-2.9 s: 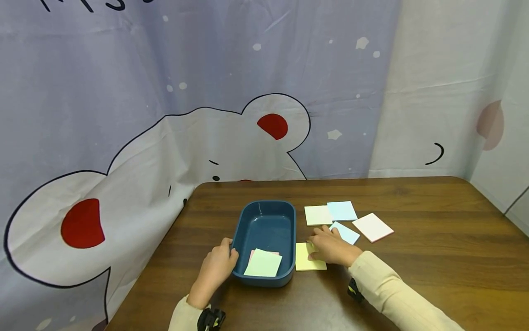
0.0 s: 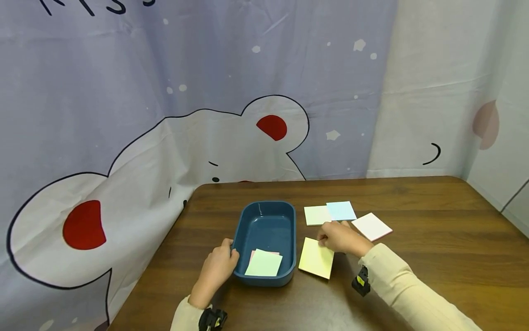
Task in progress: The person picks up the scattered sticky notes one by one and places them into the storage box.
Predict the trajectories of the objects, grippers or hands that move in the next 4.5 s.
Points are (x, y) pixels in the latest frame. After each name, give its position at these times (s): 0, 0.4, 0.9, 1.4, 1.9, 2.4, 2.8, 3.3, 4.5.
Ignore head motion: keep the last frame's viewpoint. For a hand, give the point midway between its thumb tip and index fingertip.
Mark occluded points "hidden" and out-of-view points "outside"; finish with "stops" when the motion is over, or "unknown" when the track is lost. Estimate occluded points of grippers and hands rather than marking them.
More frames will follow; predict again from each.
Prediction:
yellow sticky note pad: (317, 258) (319, 246) (310, 234) (292, 231) (275, 235) (264, 245) (261, 253) (261, 260) (263, 264)
right hand: (319, 243) (321, 232) (312, 218) (294, 216) (275, 221) (265, 230) (262, 239) (262, 247) (263, 251)

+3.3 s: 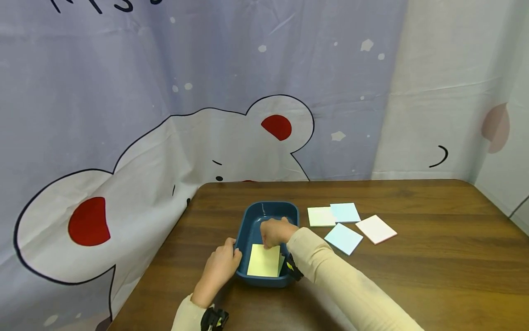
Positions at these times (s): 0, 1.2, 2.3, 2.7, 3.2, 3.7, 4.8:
right hand: (265, 247) (266, 252) (281, 242) (300, 232) (343, 220) (374, 224) (381, 233)

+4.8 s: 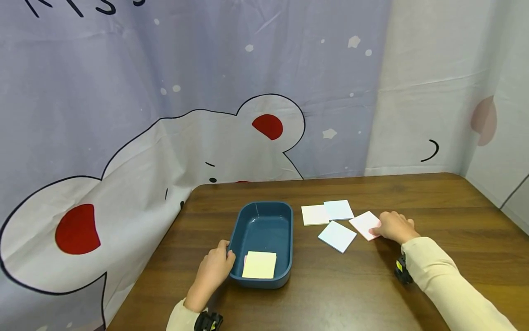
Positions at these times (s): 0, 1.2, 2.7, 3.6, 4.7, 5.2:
pink sticky note pad: (368, 225) (369, 224) (371, 223) (315, 206) (261, 229) (264, 237)
right hand: (374, 230) (377, 228) (380, 219) (324, 203) (267, 221) (267, 225)

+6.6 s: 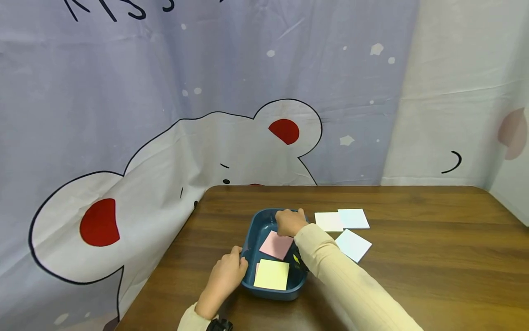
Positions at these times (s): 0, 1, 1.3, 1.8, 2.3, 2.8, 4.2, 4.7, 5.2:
right hand: (278, 230) (302, 223) (322, 224) (353, 235) (362, 243) (358, 245) (361, 247) (363, 234) (358, 225)

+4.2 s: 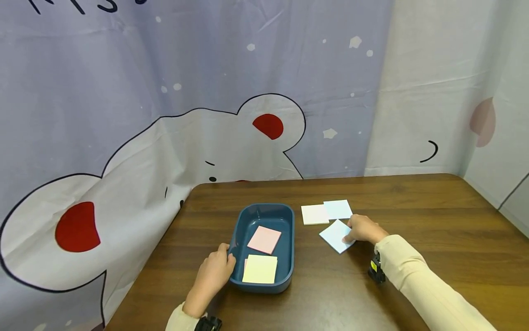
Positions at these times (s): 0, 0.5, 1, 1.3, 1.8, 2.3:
light blue sticky note pad: (338, 236) (339, 236) (333, 228) (322, 220) (298, 216) (274, 217)
right hand: (346, 238) (347, 225) (343, 217) (331, 208) (310, 202) (286, 204)

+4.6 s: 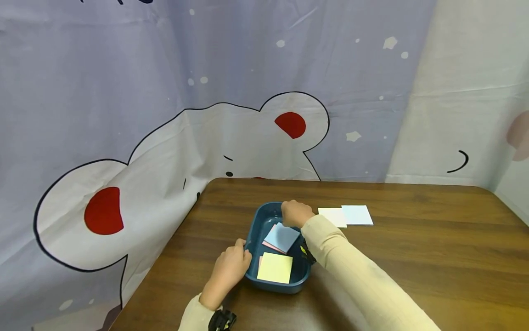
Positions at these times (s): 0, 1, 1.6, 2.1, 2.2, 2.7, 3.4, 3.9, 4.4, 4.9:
light blue sticky note pad: (357, 215) (357, 215) (357, 215) (357, 215) (358, 214) (358, 214) (360, 214) (363, 214) (359, 209) (344, 205)
right hand: (285, 221) (326, 204) (356, 209) (355, 215) (354, 215) (356, 215) (367, 212) (373, 208) (367, 205) (350, 200)

